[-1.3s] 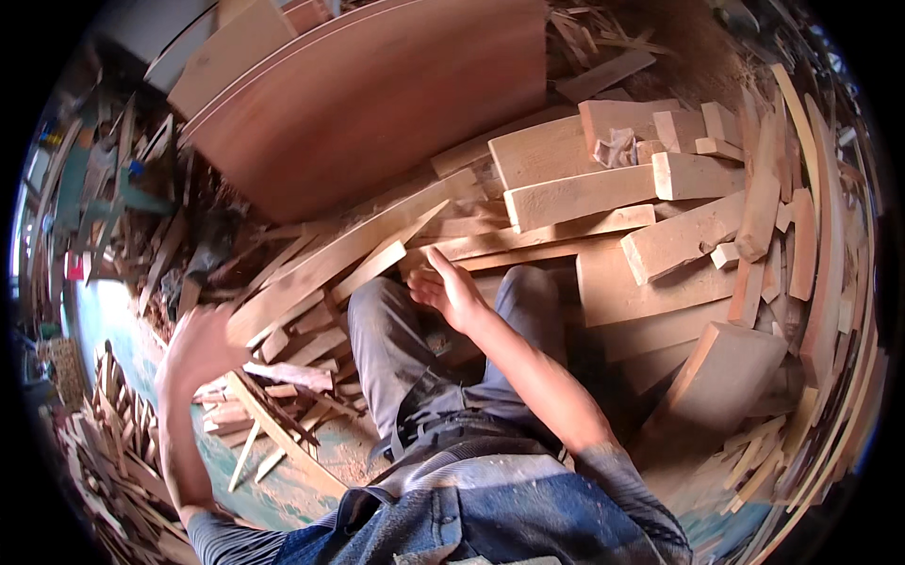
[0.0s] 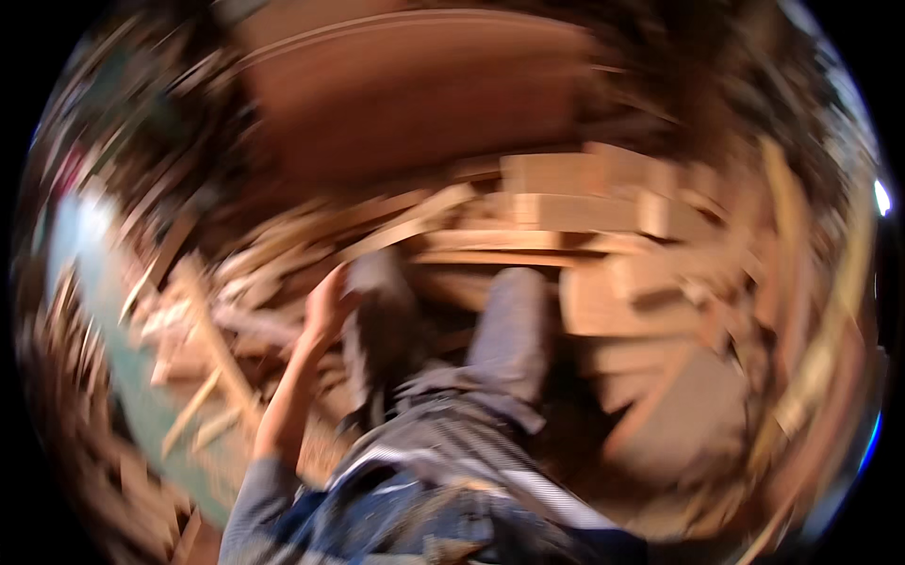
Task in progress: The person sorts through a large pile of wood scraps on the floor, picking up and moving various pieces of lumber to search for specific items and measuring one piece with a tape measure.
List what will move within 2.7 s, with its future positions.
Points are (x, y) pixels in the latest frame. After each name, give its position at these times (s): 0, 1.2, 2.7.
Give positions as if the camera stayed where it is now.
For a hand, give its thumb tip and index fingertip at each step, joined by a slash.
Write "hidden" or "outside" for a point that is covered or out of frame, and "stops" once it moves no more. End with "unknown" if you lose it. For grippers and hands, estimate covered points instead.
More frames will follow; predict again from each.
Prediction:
pair of pale wooden slats: (403, 229) (343, 183) (328, 175)
left hand: (356, 294)/(345, 264) (320, 216)/(314, 208) (411, 260)/(421, 250)
right hand: (770, 272)/(777, 267) (540, 332)/(540, 326) (534, 342)/(533, 335)

